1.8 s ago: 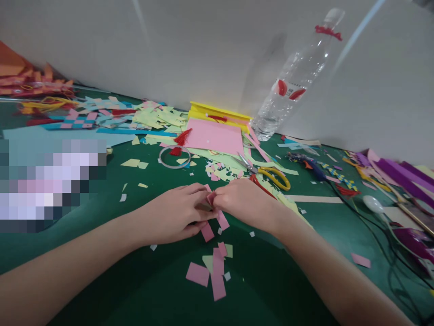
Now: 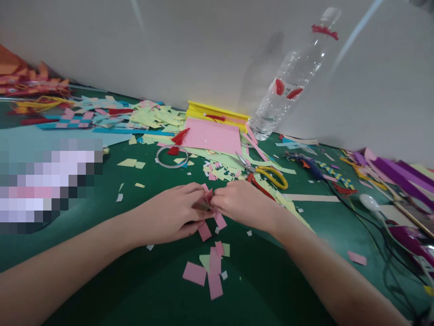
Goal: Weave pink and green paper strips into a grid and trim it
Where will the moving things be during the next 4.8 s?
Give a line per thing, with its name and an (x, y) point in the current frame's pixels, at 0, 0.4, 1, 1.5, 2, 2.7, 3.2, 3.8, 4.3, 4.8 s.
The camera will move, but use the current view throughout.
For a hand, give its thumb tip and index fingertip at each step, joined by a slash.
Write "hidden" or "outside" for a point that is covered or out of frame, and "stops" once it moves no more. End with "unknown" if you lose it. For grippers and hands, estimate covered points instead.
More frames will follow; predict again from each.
right hand: (219, 204)/(222, 209) (224, 205)/(224, 213) (215, 207)/(220, 209) (218, 208)/(219, 211) (220, 208)/(215, 210) (213, 206)/(217, 209) (213, 208)/(218, 209) (218, 207)/(219, 207) (250, 173)/(241, 173) (242, 197)/(228, 205)

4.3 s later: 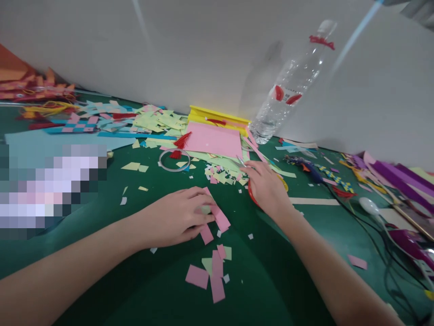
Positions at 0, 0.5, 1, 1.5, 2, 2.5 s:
pink and green woven paper grid: (207, 211) (210, 211) (209, 210) (209, 210) (202, 206) (207, 189)
left hand: (204, 226)/(217, 221) (205, 227)/(216, 223) (205, 221)/(212, 215) (206, 217)/(209, 217) (206, 211)/(206, 185) (200, 182)/(198, 166)
right hand: (251, 176)/(241, 177) (243, 200)/(229, 208) (233, 214)/(229, 227) (239, 223)/(239, 239) (246, 202)/(239, 212) (226, 211)/(231, 175)

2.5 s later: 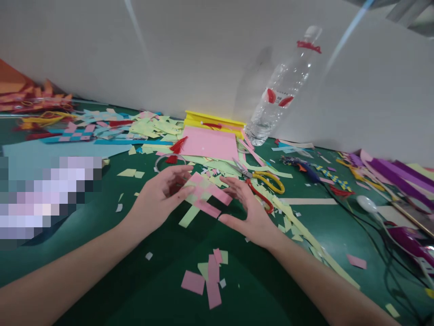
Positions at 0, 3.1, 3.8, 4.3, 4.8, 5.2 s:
pink and green woven paper grid: (201, 193) (204, 221) (203, 223) (202, 215) stops
left hand: (194, 187)/(193, 171) (206, 225)/(209, 223) (202, 235)/(204, 232) (200, 215)/(208, 214) (197, 226)/(214, 220) (200, 220)/(208, 217)
right hand: (220, 215)/(226, 178) (229, 249)/(216, 243) (223, 222)/(224, 225) (226, 223)/(226, 219) (224, 223)/(222, 217) (234, 212)/(229, 211)

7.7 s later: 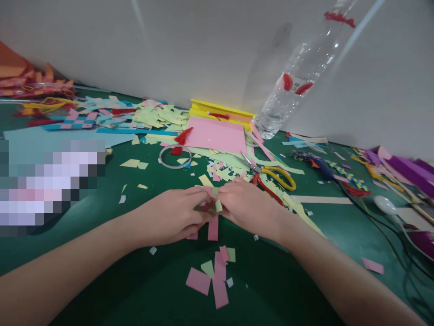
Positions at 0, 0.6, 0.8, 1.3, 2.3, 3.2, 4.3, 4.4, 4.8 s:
left hand: (202, 222)/(208, 222) (203, 219)/(217, 218) (203, 219)/(216, 218) stops

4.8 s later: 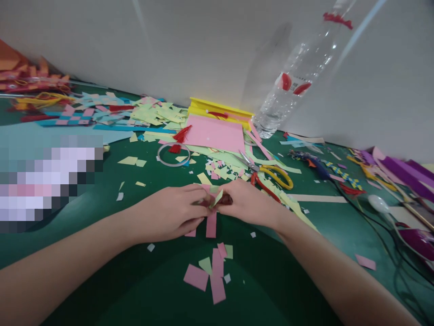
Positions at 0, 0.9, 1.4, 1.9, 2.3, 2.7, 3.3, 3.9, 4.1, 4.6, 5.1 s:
left hand: (198, 219)/(211, 217) (200, 218)/(208, 219) (199, 218)/(208, 219) (200, 219)/(207, 219) (201, 219)/(207, 218) (201, 218)/(212, 217) (202, 217)/(216, 211) (204, 213)/(215, 214) (204, 214)/(216, 213) (207, 221)/(216, 223) (209, 214)/(216, 208)
right hand: (217, 209)/(215, 211) (214, 206)/(219, 212) (219, 206)/(216, 214) (221, 202)/(222, 213) (217, 206)/(222, 215) (221, 202)/(225, 208) (253, 179)/(251, 186) (236, 208)/(223, 214) (243, 201)/(241, 214) (241, 201)/(229, 197) (227, 227)/(223, 210)

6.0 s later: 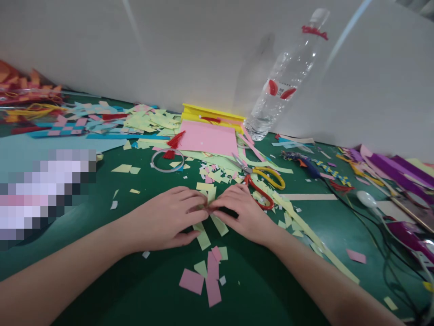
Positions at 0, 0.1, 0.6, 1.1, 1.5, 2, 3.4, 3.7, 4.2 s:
left hand: (197, 229)/(207, 218) (197, 229)/(206, 218) (198, 225)/(209, 217) (200, 227)/(209, 217) (200, 225)/(208, 218) (200, 240)/(214, 222) stops
right hand: (215, 211)/(209, 211) (214, 212)/(211, 213) (213, 210)/(212, 215) stops

